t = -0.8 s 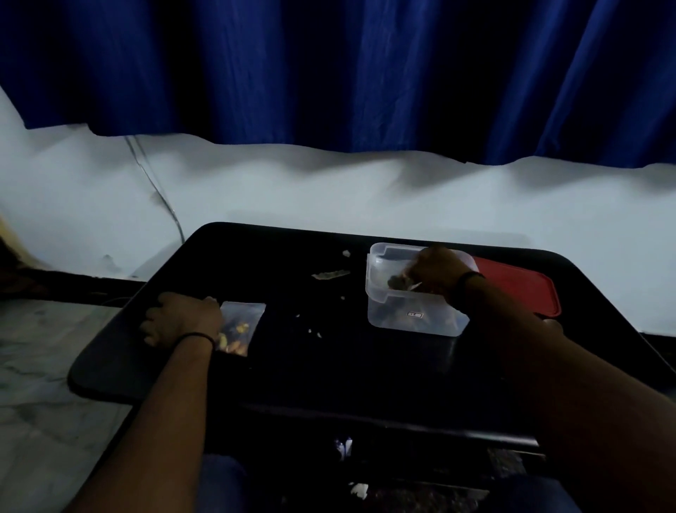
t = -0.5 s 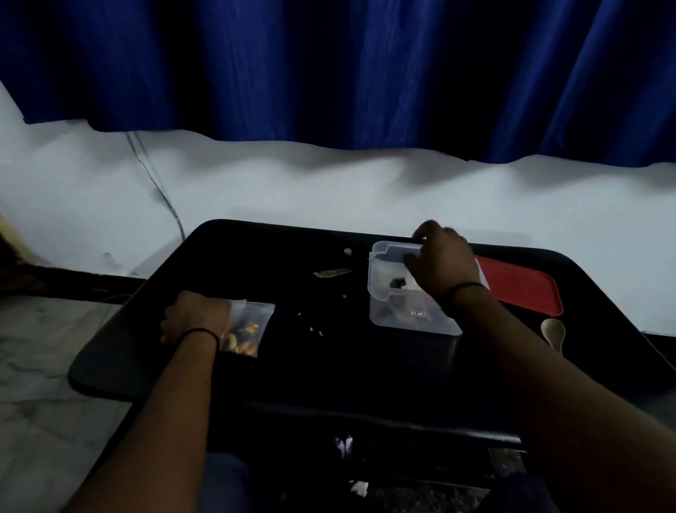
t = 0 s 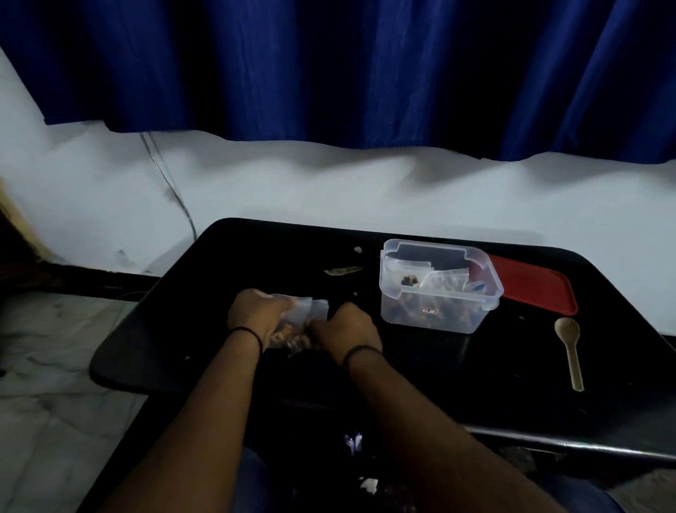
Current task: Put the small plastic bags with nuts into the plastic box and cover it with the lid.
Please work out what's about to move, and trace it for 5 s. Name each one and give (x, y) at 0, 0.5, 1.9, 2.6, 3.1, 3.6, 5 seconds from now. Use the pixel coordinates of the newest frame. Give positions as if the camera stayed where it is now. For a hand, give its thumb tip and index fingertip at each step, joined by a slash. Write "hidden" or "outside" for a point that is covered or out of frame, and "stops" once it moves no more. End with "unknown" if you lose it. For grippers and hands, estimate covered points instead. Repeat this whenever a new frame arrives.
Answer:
clear plastic box: (436, 288) (436, 288) (436, 288) (436, 288) (437, 285) (423, 282) (442, 294)
red plastic lid: (531, 285) (531, 285) (531, 285) (531, 285) (531, 285) (531, 285) (448, 257)
small bag of mixed nuts: (308, 327) (343, 319) hidden hidden hidden hidden hidden
small bag of mixed nuts: (287, 322) (311, 317) (347, 292) (406, 283) (447, 276) (427, 275) hidden
left hand: (300, 300)/(287, 307) (317, 287)/(317, 287) (342, 265)/(342, 262) (368, 275)/(369, 275) (396, 272)/(368, 254) (385, 266)/(364, 260) (396, 257)/(383, 223)
right hand: (313, 317)/(329, 322) (344, 311)/(356, 320) (405, 249)/(409, 270) (431, 265)/(434, 265) (473, 248)/(469, 265) (472, 295)/(461, 292) (448, 262)/(438, 251)

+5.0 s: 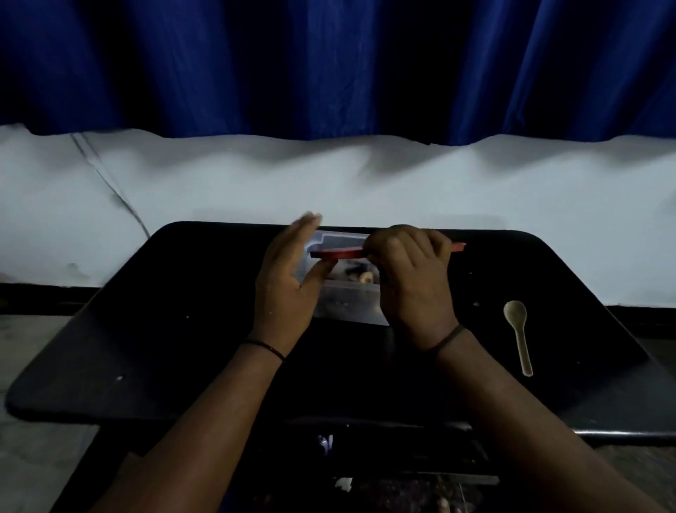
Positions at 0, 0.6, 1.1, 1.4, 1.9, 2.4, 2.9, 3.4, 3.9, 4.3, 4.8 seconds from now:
clear plastic box: (351, 283) (351, 283) (351, 283) (351, 283) (351, 283) (351, 283) (362, 320) (377, 283) (382, 251) (369, 253) (367, 253)
red plastic lid: (382, 251) (348, 242) (353, 261) (351, 269) (351, 269) (350, 270) (352, 271) (359, 246) (369, 223) stops
beige spoon: (520, 334) (520, 334) (520, 334) (520, 334) (520, 334) (520, 334) (523, 333) (454, 289) (378, 291) (363, 291) (360, 292)
left hand: (332, 253)/(316, 218) (298, 235)/(290, 218) (304, 250)/(300, 232) (302, 253)/(301, 227) (316, 258)/(311, 231) (310, 250)/(304, 235) (391, 304)/(367, 277) (393, 274)/(375, 256) (376, 223)/(369, 212) (323, 256)/(309, 240) (323, 263)/(323, 251)
right hand: (381, 256)/(367, 245) (398, 254)/(416, 212) (404, 274)/(411, 254) (399, 265)/(404, 244) (387, 262)/(395, 235) (397, 256)/(409, 244) (526, 319)/(555, 335) (461, 299)/(457, 292) (385, 285)/(381, 281) (371, 284)/(366, 280) (406, 273)/(418, 260)

